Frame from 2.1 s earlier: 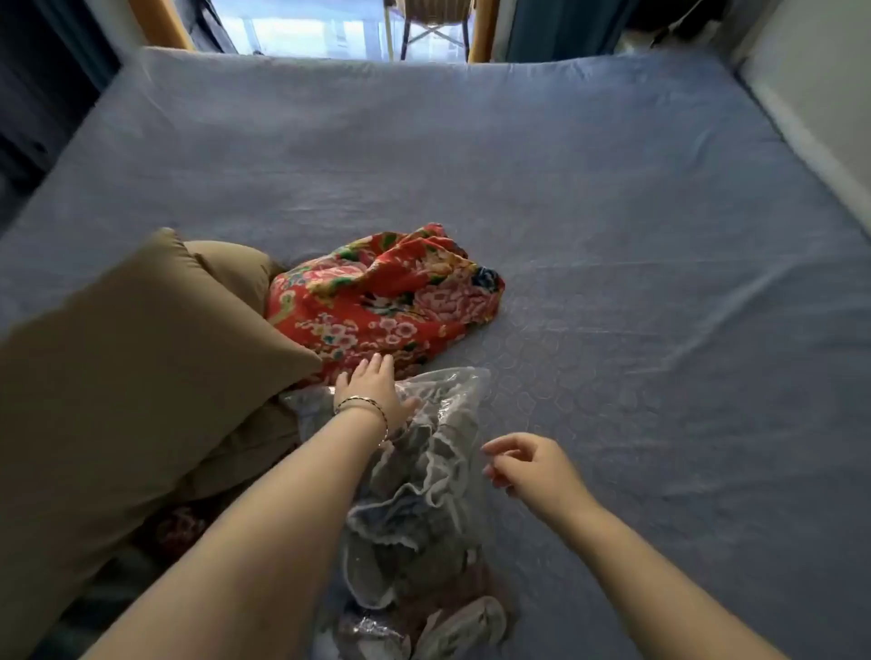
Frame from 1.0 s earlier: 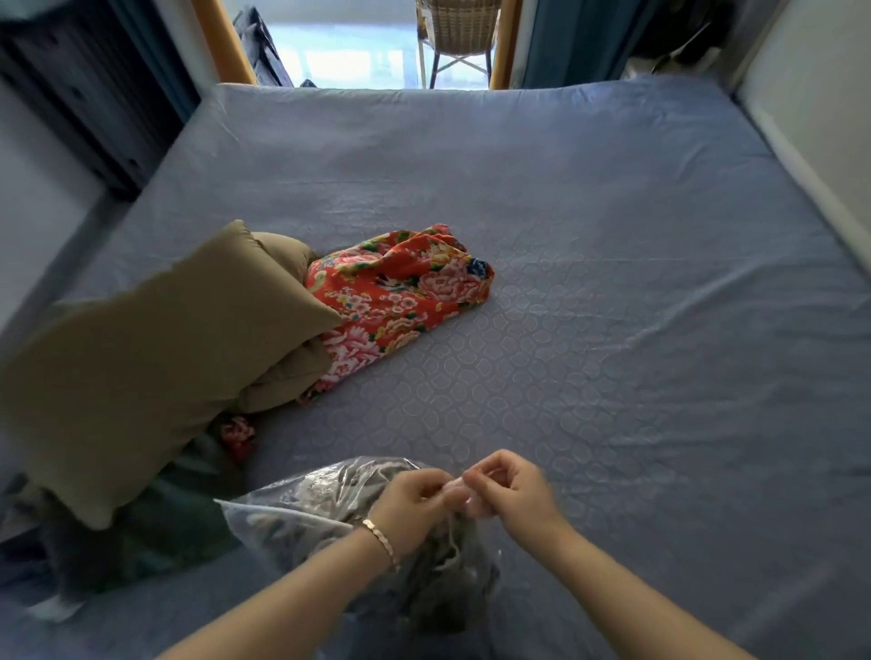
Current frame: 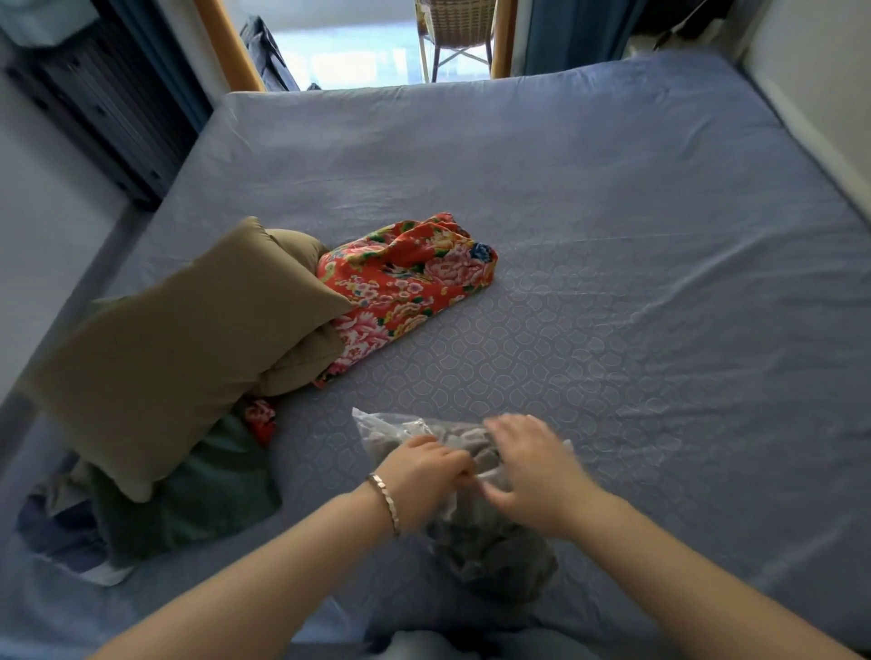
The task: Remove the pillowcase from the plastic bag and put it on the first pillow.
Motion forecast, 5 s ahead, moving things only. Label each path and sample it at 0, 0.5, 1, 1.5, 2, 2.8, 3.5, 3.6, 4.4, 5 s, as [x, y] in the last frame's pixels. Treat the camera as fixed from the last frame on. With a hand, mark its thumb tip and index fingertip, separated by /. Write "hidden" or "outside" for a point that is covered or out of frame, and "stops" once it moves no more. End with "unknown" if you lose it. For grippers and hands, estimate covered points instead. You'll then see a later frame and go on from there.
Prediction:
clear plastic zip bag: [476, 520] [450, 524] [456, 510] [461, 523] [480, 529] [422, 498] [326, 401] stops
grey plaid pillowcase: [470, 469] [446, 499] [466, 492] [441, 504] [481, 514] [464, 318] [486, 391] [492, 421] [521, 428] [486, 382]
left hand: [464, 479]/[463, 485] [443, 476]/[431, 480] [365, 455]/[362, 451] [351, 543]/[362, 521] [402, 525]/[410, 460] [347, 419]/[361, 404] [447, 344]/[456, 346] [451, 321]/[455, 319] [455, 363]/[472, 350] [436, 333]/[397, 347]
right hand: [474, 465]/[485, 414] [464, 486]/[500, 512] [523, 474]/[543, 496] [460, 488]/[474, 464] [485, 409]/[497, 385] [562, 236]/[592, 257] [528, 309]/[521, 327] [491, 336]/[551, 296] [486, 365]/[478, 353] [504, 335]/[469, 319]

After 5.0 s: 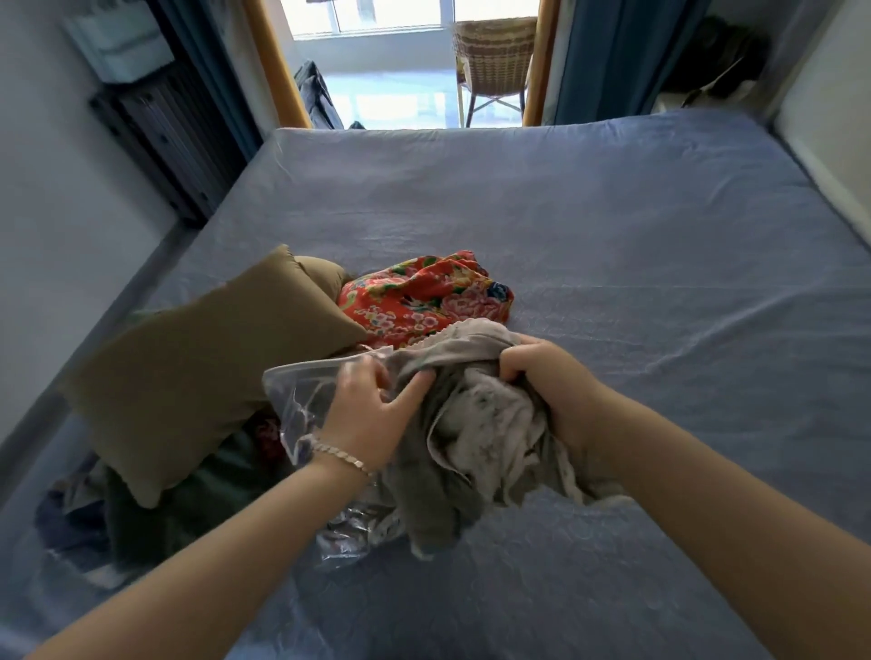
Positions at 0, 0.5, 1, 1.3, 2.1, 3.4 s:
grey plaid pillowcase: [476, 429] [412, 463] [182, 455] [169, 435] [120, 390] [516, 543]
brown pillow: [204, 365] [204, 365] [204, 365] [159, 330] [175, 308] [618, 501]
left hand: [434, 375]/[398, 386] [286, 394]/[304, 389] [119, 356]/[110, 361] [150, 379]/[115, 340] [162, 274]/[181, 269] [506, 455]/[478, 466]
right hand: [496, 385]/[465, 365] [428, 432]/[403, 384] [234, 360]/[252, 343] [237, 352]/[208, 308] [257, 307]/[269, 314] [579, 458]/[600, 447]

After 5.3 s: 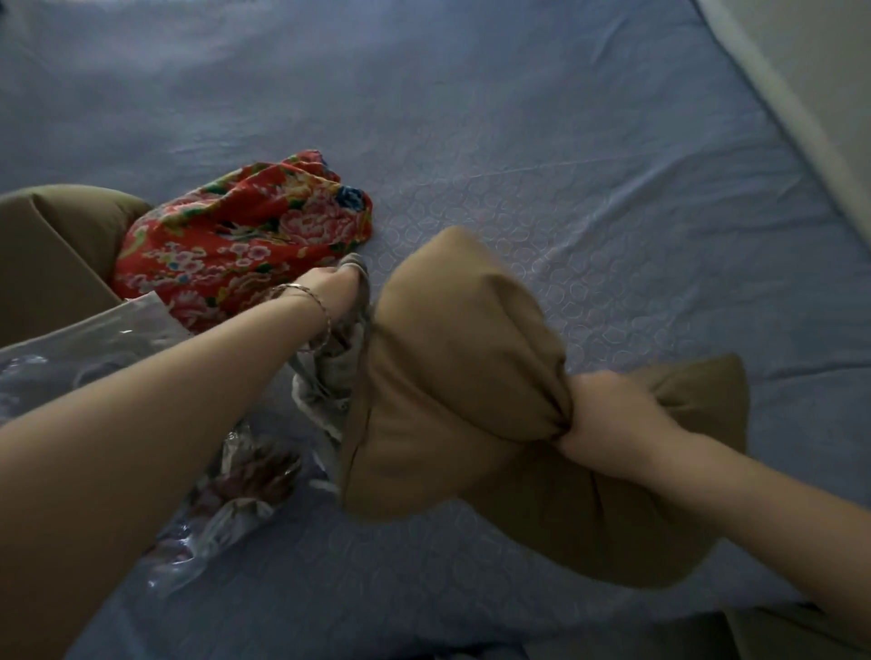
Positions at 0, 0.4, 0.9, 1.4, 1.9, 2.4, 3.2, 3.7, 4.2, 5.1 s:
grey plaid pillowcase: [327, 381] [426, 328] [376, 357] [388, 377] [404, 377] [429, 339] [466, 357] [485, 345] [492, 283] [463, 320]
brown pillow: [524, 429] [484, 500] [534, 440] [524, 471] [512, 474] [520, 462] [605, 413] [610, 413] [564, 411] [525, 448]
left hand: [358, 259]/[344, 279] [411, 285]/[413, 316] [329, 419]/[324, 389] [425, 423]/[399, 388] [403, 425]/[413, 409] [438, 344]/[427, 336] [547, 365]/[539, 377] [532, 374]/[535, 372] [365, 332]/[366, 320] [454, 363]/[460, 360]
right hand: [552, 417]/[564, 414] [506, 478]/[495, 468] [537, 427]/[541, 407] [480, 446]/[478, 434] [468, 463]/[482, 427] [490, 440]/[487, 411] [575, 409]/[547, 345] [551, 400]/[528, 338] [547, 375]/[574, 329] [514, 433]/[530, 407]

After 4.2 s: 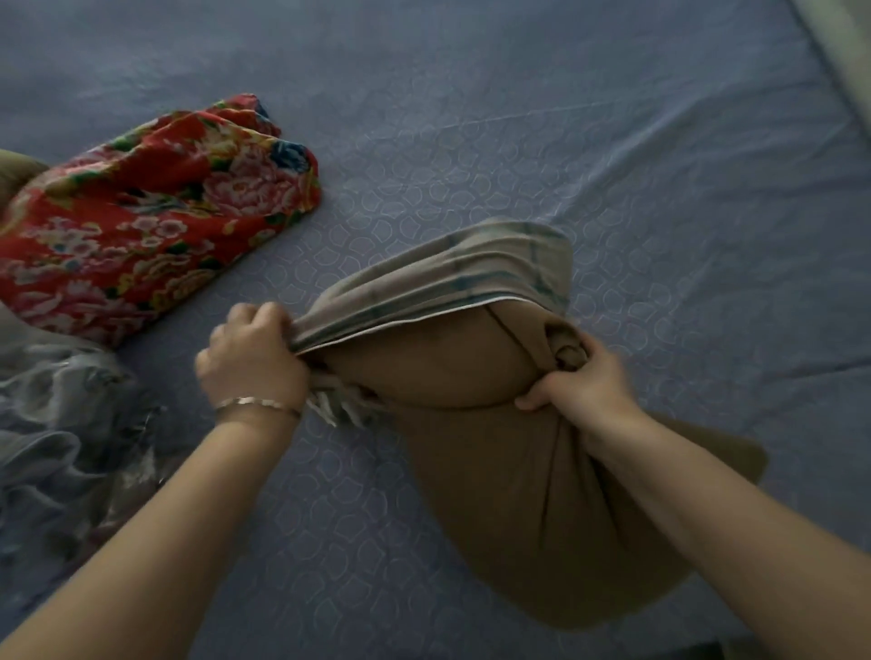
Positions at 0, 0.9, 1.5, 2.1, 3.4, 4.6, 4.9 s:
grey plaid pillowcase: [442, 279] [415, 319] [421, 334] [423, 328] [379, 411] [452, 361] [437, 358]
brown pillow: [531, 449] [491, 476] [487, 483] [491, 486] [547, 458] [458, 546] [458, 546]
left hand: [276, 345]/[280, 327] [407, 370]/[416, 363] [429, 463]/[410, 503] [364, 409]/[315, 391] [415, 317]/[403, 325] [395, 461]/[385, 471] [424, 358]/[412, 358]
right hand: [511, 399]/[551, 333] [476, 459]/[500, 419] [477, 474]/[542, 451] [507, 485]/[520, 478] [502, 519]/[510, 502] [499, 484]/[488, 461] [503, 401]/[517, 389]

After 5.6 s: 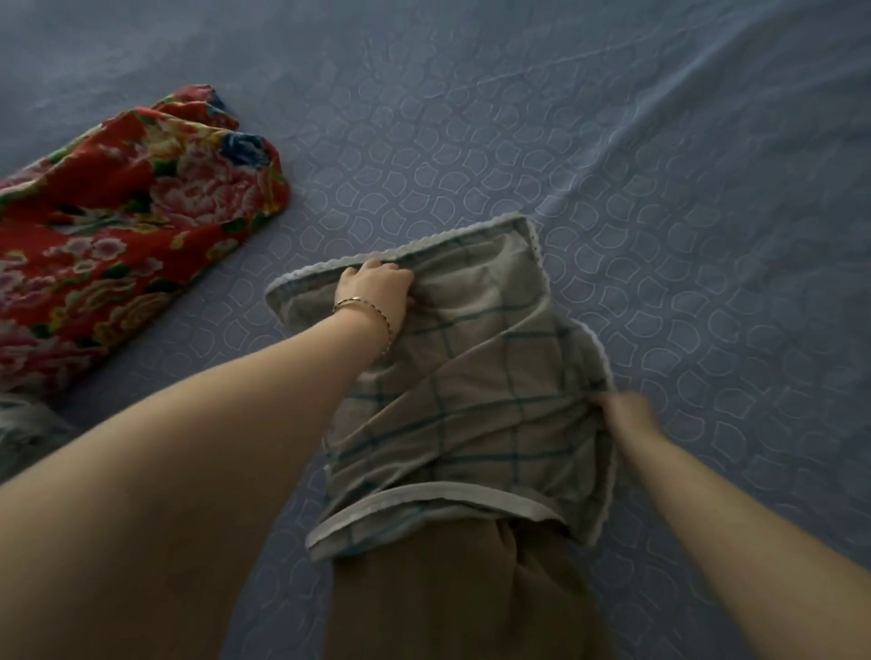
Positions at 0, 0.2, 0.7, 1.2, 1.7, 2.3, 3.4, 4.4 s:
grey plaid pillowcase: [456, 381] [448, 374] [456, 369] [439, 392] [431, 400] [433, 451] [425, 451] [427, 501]
brown pillow: [463, 585] [460, 580] [469, 614] [469, 614] [469, 614] outside outside outside
left hand: [413, 285]/[403, 278] [329, 247]/[331, 245] [451, 451]/[421, 413] [393, 584]/[373, 545] [287, 530]/[295, 533] [388, 462]/[369, 428] [349, 443]/[335, 435] outside
right hand: [580, 394]/[586, 399] [589, 329]/[573, 352] [575, 431]/[593, 418] [479, 456]/[497, 478] [607, 548]/[582, 541] [494, 539]/[528, 518] [428, 397]/[442, 360] outside/[576, 649]

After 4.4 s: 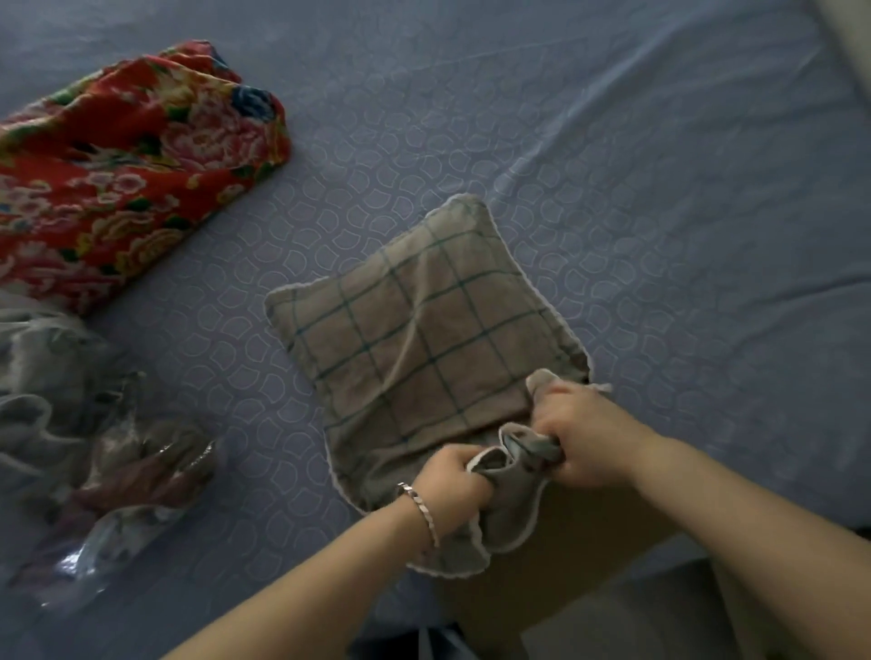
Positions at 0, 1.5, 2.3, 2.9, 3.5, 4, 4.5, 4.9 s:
grey plaid pillowcase: [435, 374] [504, 445] [461, 274] [414, 307] [428, 318] [423, 305] [424, 298] [422, 313]
brown pillow: [558, 551] hidden [513, 412] [477, 439] [448, 450] [445, 401] [434, 389] [421, 426]
left hand: [498, 495]/[516, 484] [548, 335]/[458, 309] [322, 257]/[322, 233] [432, 385]/[432, 373] [377, 452]/[355, 463] [410, 391]/[409, 403] [401, 499]/[408, 480] [340, 502]/[361, 483]
right hand: [541, 475]/[546, 466] [568, 472]/[576, 441] [388, 432]/[384, 436] [510, 365]/[523, 344] [483, 429]/[553, 423] [423, 411]/[480, 377] [421, 389]/[472, 357] [415, 448]/[450, 406]

